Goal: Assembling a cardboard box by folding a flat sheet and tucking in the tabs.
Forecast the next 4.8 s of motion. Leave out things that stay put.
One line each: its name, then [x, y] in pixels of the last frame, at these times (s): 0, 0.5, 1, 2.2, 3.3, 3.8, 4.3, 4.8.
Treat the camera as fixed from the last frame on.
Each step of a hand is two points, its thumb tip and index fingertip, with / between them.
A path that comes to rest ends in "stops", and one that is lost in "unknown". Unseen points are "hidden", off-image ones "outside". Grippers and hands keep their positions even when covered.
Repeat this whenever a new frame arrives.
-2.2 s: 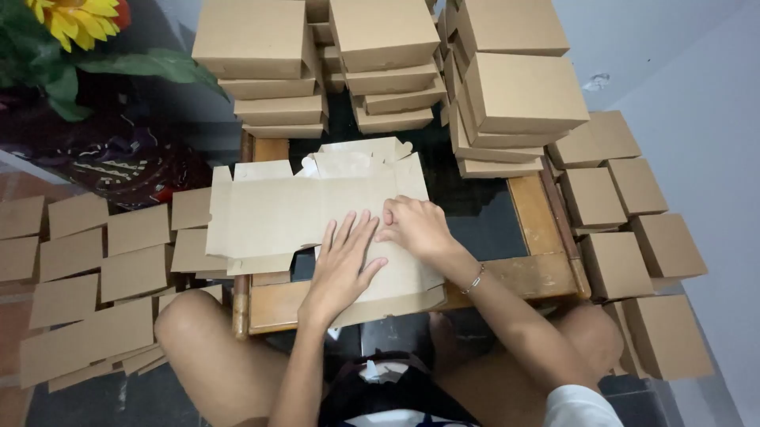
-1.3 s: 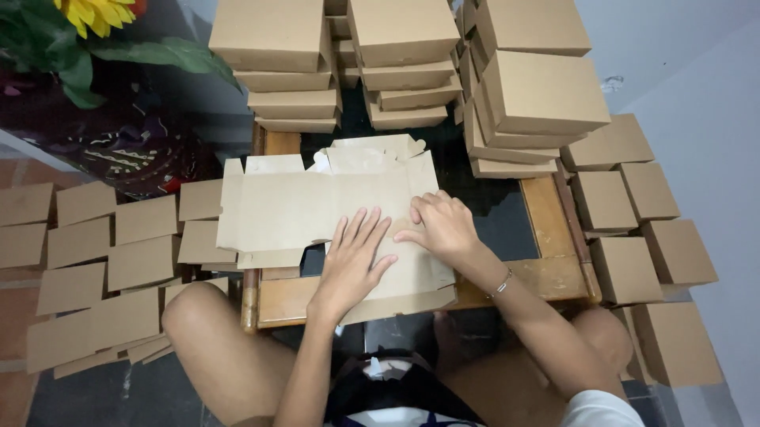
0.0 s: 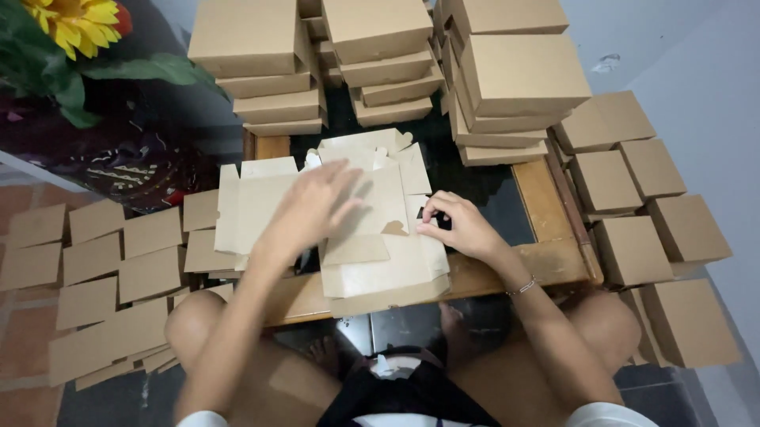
flat die-cut cardboard box sheet: [313, 209] [313, 211] [305, 219] [370, 217] [435, 237] [419, 227] [417, 232] [422, 236]
left hand: [356, 202]/[361, 172] [340, 191]/[339, 139] [330, 186]/[336, 152] [308, 199]/[308, 174] [355, 275]/[356, 247] [357, 255]/[350, 256] [351, 281]/[346, 271] [346, 258]/[344, 259]
right hand: [419, 231]/[428, 223] [433, 251]/[441, 239] [470, 266]/[477, 238] [450, 224]/[436, 203] [473, 199]/[471, 181] [422, 221]/[424, 215] [376, 272]/[381, 255] [358, 264]/[374, 259]

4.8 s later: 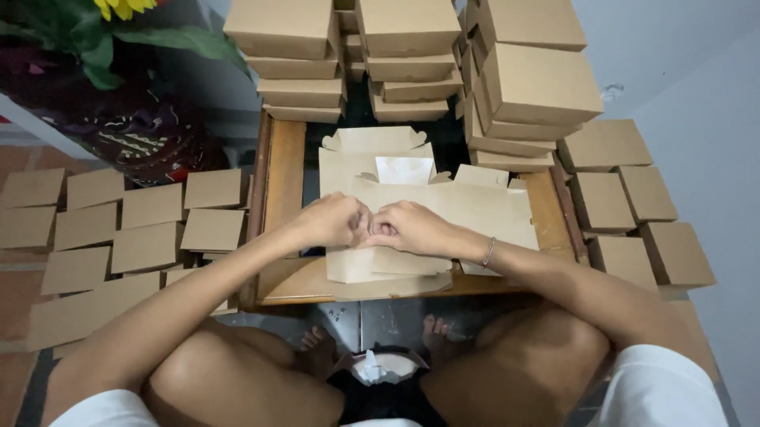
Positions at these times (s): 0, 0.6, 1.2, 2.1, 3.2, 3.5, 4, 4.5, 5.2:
flat die-cut cardboard box sheet: [437, 221] [433, 220] [432, 219] [432, 219] [417, 226] stops
left hand: [359, 236]/[356, 237] [349, 226]/[358, 229] [362, 234]/[354, 222] [371, 246]/[357, 246] [334, 265]/[335, 256] [346, 257]/[337, 256] [355, 255]/[334, 260] [355, 255]/[332, 256] [353, 252]/[333, 249]
right hand: [371, 243]/[386, 240] [367, 256]/[384, 242] [356, 255]/[381, 233] [412, 273]/[398, 240] [374, 252]/[375, 250] [382, 252]/[382, 242] [394, 257]/[400, 234] [396, 262]/[401, 231] [364, 267]/[372, 237]

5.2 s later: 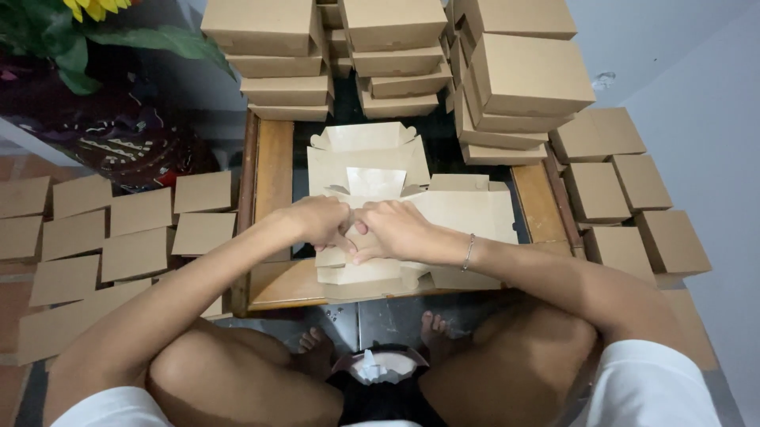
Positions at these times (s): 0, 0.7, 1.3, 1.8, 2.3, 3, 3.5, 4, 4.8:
flat die-cut cardboard box sheet: [416, 225] [416, 223] [417, 222] [415, 224] [416, 218] [404, 220] [362, 202] [371, 201] [371, 200]
left hand: [349, 249]/[328, 246] [343, 245]/[326, 245] [340, 247]/[329, 242] [349, 246]/[353, 234] [376, 244]/[363, 247] [374, 247]/[366, 249] [346, 245]/[345, 245] [349, 236]/[348, 239] [371, 213]/[355, 242]
right hand: [360, 263]/[368, 233] [383, 262]/[386, 229] [358, 266]/[379, 228] [388, 263]/[400, 225] [394, 270]/[406, 229] [389, 249]/[397, 226] [375, 259]/[377, 227] [376, 253]/[386, 233] [384, 232]/[392, 225]

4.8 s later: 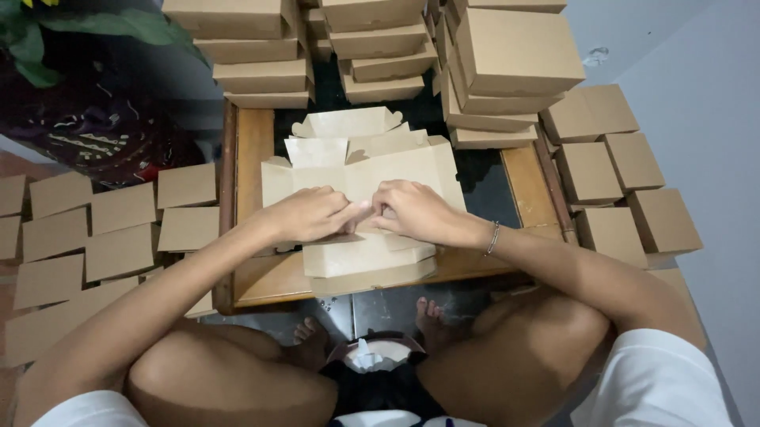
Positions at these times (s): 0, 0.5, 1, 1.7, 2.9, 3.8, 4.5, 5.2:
flat die-cut cardboard box sheet: [360, 190] [356, 187] [357, 188] [358, 189] [356, 188] [324, 188] [320, 192] [318, 192]
left hand: [360, 204]/[345, 234] [356, 229]/[342, 231] [355, 226]/[342, 228] [363, 224]/[342, 227] [365, 234]/[356, 224] [358, 252]/[350, 229] [353, 224]/[345, 232] [354, 223]/[345, 216]
right hand: [376, 222]/[383, 215] [381, 233]/[391, 209] [373, 236]/[378, 201] [363, 229]/[368, 194] [385, 228]/[384, 199] [377, 245]/[374, 228] [389, 226]/[399, 213] [394, 227]/[397, 211]

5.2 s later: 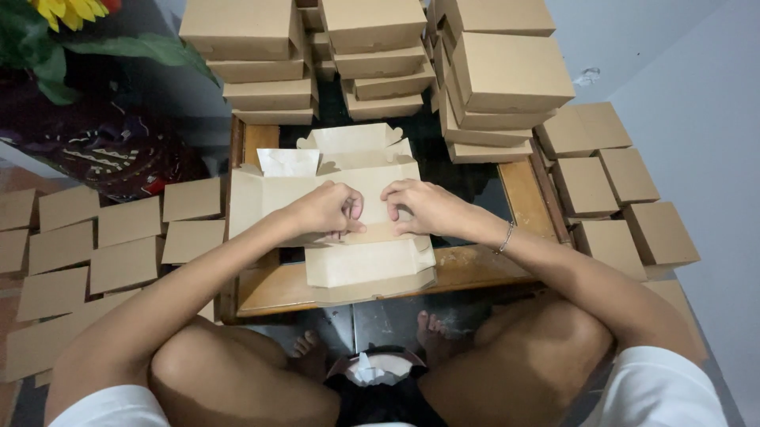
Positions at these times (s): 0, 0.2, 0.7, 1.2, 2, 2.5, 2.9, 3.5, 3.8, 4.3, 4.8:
flat die-cut cardboard box sheet: [325, 202] [324, 201] [326, 200] [324, 201] [323, 202] [306, 196] stops
left hand: [359, 231]/[351, 224] [356, 231]/[349, 225] [358, 225]/[348, 225] [361, 217]/[350, 225] [378, 240]/[361, 222] [358, 225]/[353, 219] [377, 225]/[361, 234] [380, 241]/[381, 224] [379, 249]/[381, 225] stops
right hand: [397, 236]/[400, 220] [396, 238]/[401, 222] [364, 242]/[383, 222] [369, 250]/[388, 224] [392, 253]/[399, 224] [394, 254]/[391, 222] [392, 244]/[391, 226] [398, 226]/[407, 216] [398, 229]/[407, 213] [385, 233]/[391, 206] [383, 231]/[386, 189]

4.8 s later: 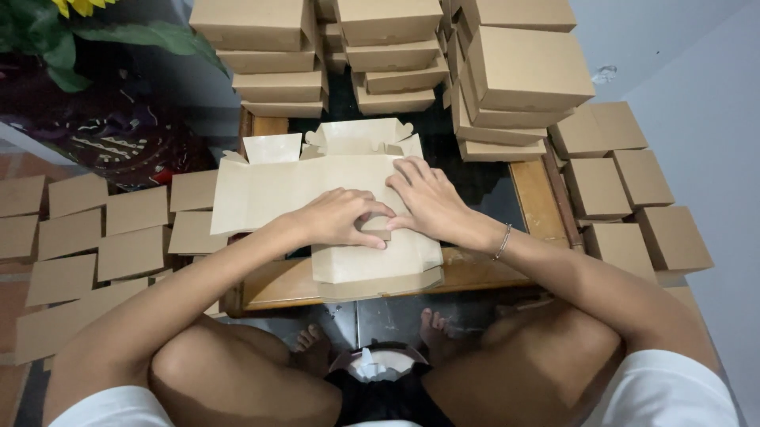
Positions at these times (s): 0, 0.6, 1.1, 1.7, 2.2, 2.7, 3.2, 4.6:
flat die-cut cardboard box sheet: [312, 192] [320, 193] [323, 186] [323, 109] [298, 83] [314, 144] [306, 173] [326, 163]
left hand: [380, 248]/[386, 219] [336, 256]/[339, 227] [299, 211]/[292, 204] [272, 115]/[283, 123] [341, 138]/[321, 111] [363, 145]/[361, 137] [361, 164]/[372, 164] [371, 167]/[365, 158]
right hand: [389, 229]/[393, 186] [416, 227]/[414, 185] [424, 216]/[425, 180] [405, 219]/[408, 135] [398, 180]/[399, 141] [392, 181]/[394, 132] [388, 166]/[378, 147] [397, 179]/[397, 162]

